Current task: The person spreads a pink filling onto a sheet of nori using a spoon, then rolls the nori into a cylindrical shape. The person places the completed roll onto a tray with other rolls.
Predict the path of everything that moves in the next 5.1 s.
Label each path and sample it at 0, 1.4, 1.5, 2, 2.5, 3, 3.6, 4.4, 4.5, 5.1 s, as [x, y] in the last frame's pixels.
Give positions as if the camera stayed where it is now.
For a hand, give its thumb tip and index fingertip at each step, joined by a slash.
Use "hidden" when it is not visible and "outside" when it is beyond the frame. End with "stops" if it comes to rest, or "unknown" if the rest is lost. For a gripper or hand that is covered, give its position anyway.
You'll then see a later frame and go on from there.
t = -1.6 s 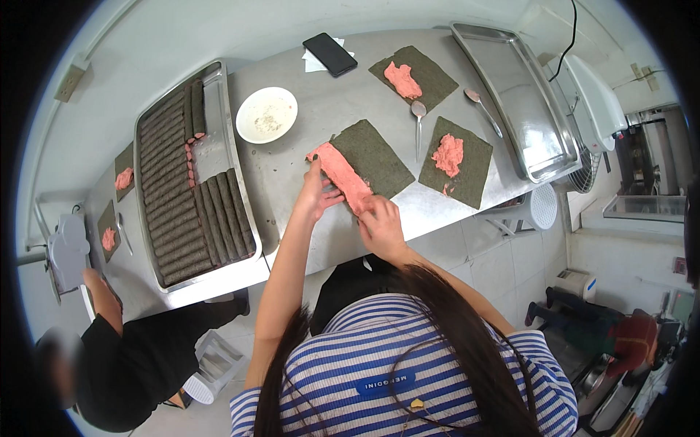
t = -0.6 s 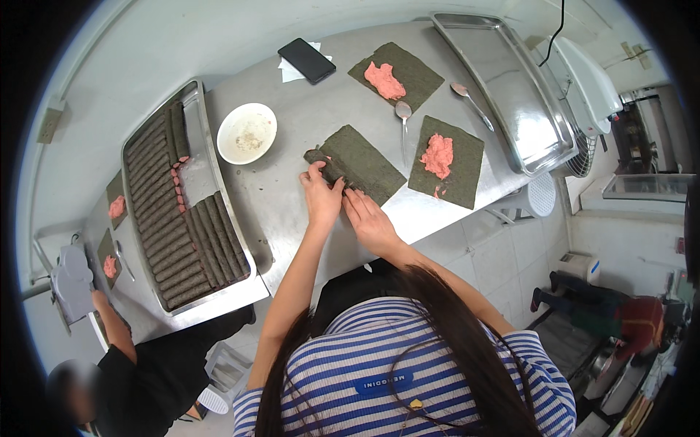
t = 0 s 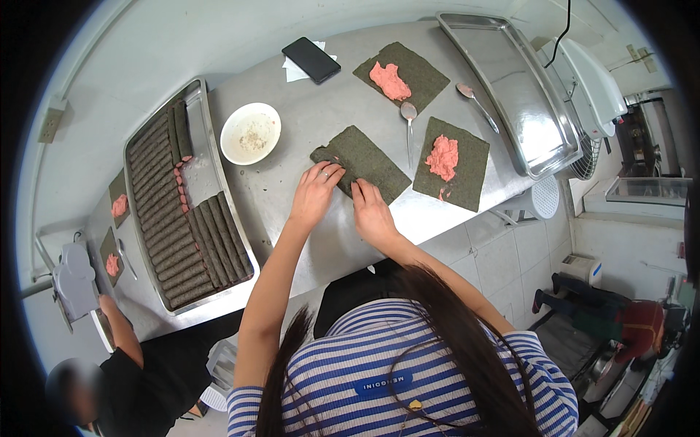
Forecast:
nori roll with pink filling: [357, 172] [357, 192] stops
left hand: [331, 185]/[341, 170] [325, 214]/[327, 200] [328, 213]/[328, 199] [324, 212]/[327, 202] [325, 213]/[322, 202] [323, 213]/[322, 201] [317, 214]/[320, 202] [317, 210]/[318, 198] [316, 209]/[318, 195] [327, 211]/[331, 194]
right hand: [360, 209]/[356, 184] [347, 212]/[344, 202] [347, 213]/[344, 203] [378, 215]/[377, 205] [390, 213]/[383, 200] [388, 211]/[385, 204] [390, 214]/[388, 203] [392, 214]/[389, 200] [379, 214]/[374, 197] [354, 209]/[350, 195]

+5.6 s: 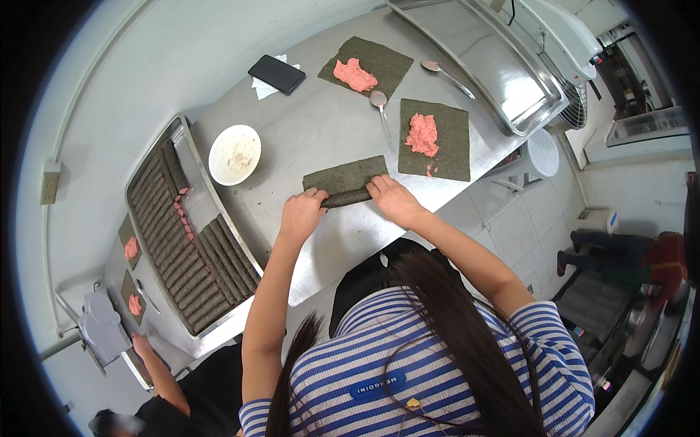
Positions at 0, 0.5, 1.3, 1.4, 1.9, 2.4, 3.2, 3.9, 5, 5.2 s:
left hand: [324, 210]/[323, 199] [322, 208]/[323, 193] [323, 206]/[320, 195] [324, 206]/[321, 195] [322, 205]/[322, 191] [328, 208]/[326, 186] [324, 203]/[322, 189] [324, 202]/[321, 191] [332, 203]/[333, 189] [331, 201]/[334, 188]
right hand: [379, 198]/[374, 188] [376, 197]/[369, 184] [369, 195]/[366, 185] [378, 194]/[372, 184] [377, 190]/[375, 180] [349, 196]/[345, 186] [391, 186]/[395, 180] [381, 191]/[377, 175] [366, 194]/[359, 188] [368, 193]/[366, 187]

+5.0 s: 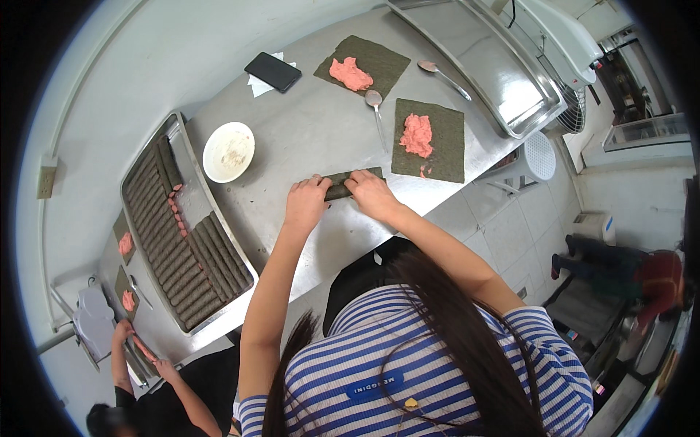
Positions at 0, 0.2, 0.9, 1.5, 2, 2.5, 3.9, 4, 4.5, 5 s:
nori roll with pink filling: [343, 186] [344, 185] [342, 187] [343, 186] [343, 186] [349, 188] [291, 194] stops
left hand: [324, 202]/[325, 188] [324, 200]/[327, 187] [309, 205]/[310, 191] [309, 206]/[309, 189] [321, 201]/[320, 191] [321, 202]/[322, 191] [303, 212]/[290, 192] stops
right hand: [359, 193]/[352, 187] [361, 193]/[359, 186] [379, 188]/[377, 183] [343, 202]/[337, 187] [356, 193]/[352, 181] [383, 193]/[379, 183] [274, 149]/[251, 151] [268, 155]/[245, 156] [293, 180]/[274, 179] [277, 179]/[259, 178]

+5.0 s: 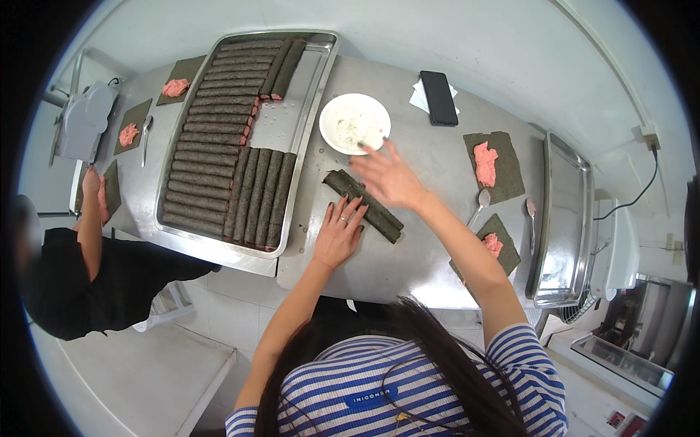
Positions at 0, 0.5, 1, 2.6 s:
right hand: [368, 184]/[354, 167] [364, 156]/[361, 137] [378, 217]/[372, 200] [377, 178]/[365, 160]

